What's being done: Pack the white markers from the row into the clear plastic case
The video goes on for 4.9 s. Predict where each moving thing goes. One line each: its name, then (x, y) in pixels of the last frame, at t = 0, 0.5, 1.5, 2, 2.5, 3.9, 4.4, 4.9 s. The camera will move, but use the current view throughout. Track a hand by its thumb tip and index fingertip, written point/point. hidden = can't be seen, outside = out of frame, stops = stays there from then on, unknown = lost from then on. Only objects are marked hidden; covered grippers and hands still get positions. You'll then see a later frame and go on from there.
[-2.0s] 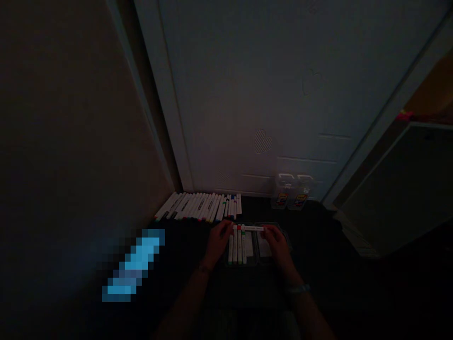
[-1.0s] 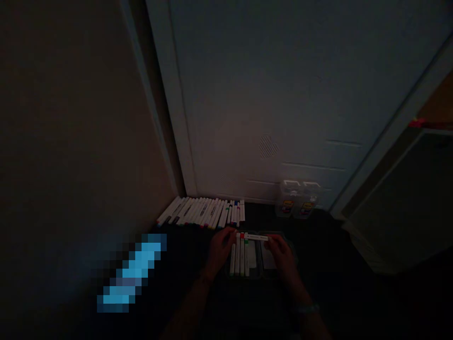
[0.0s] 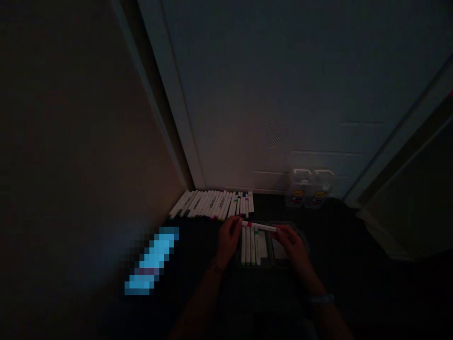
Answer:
left hand: (240, 224)/(242, 223) (243, 224)/(245, 225) (249, 229)/(251, 230) (246, 226)/(250, 226) (247, 227)/(248, 224) (245, 226)/(247, 226) (249, 229)/(249, 225) (248, 228)/(249, 231)

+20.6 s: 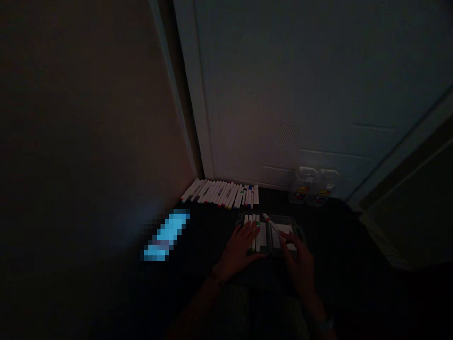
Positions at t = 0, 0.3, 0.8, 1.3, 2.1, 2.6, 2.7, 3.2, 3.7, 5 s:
white marker with red band: (274, 228) (268, 234) (263, 233) stops
right hand: (282, 243)/(280, 235) (271, 253)/(268, 242) (264, 252)/(261, 244) (264, 253)/(261, 247) (266, 252)/(261, 247) (267, 254)/(261, 243) (266, 254)/(261, 243) (272, 237)/(268, 226) (267, 232)/(263, 221) (269, 233)/(267, 222)

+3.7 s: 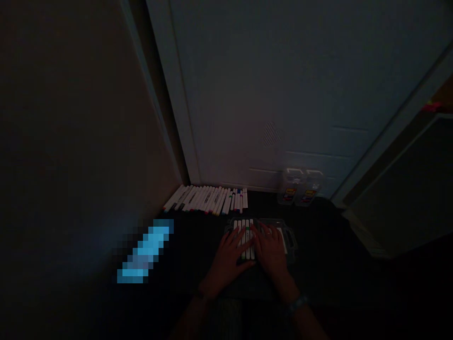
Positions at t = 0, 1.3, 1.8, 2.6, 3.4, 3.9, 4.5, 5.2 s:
left hand: (253, 263)/(255, 240) (244, 269)/(250, 246) (242, 265)/(243, 235) (242, 266)/(244, 241) (242, 266)/(245, 241) (243, 251)/(245, 229) (246, 245)/(250, 230) (241, 249)/(246, 232)
right hand: (257, 237)/(254, 226) (260, 239)/(258, 227) (256, 262)/(253, 244) (250, 268)/(246, 246) (253, 270)/(242, 257) (253, 268)/(245, 251) (253, 269)/(244, 253) (266, 257)/(259, 244)

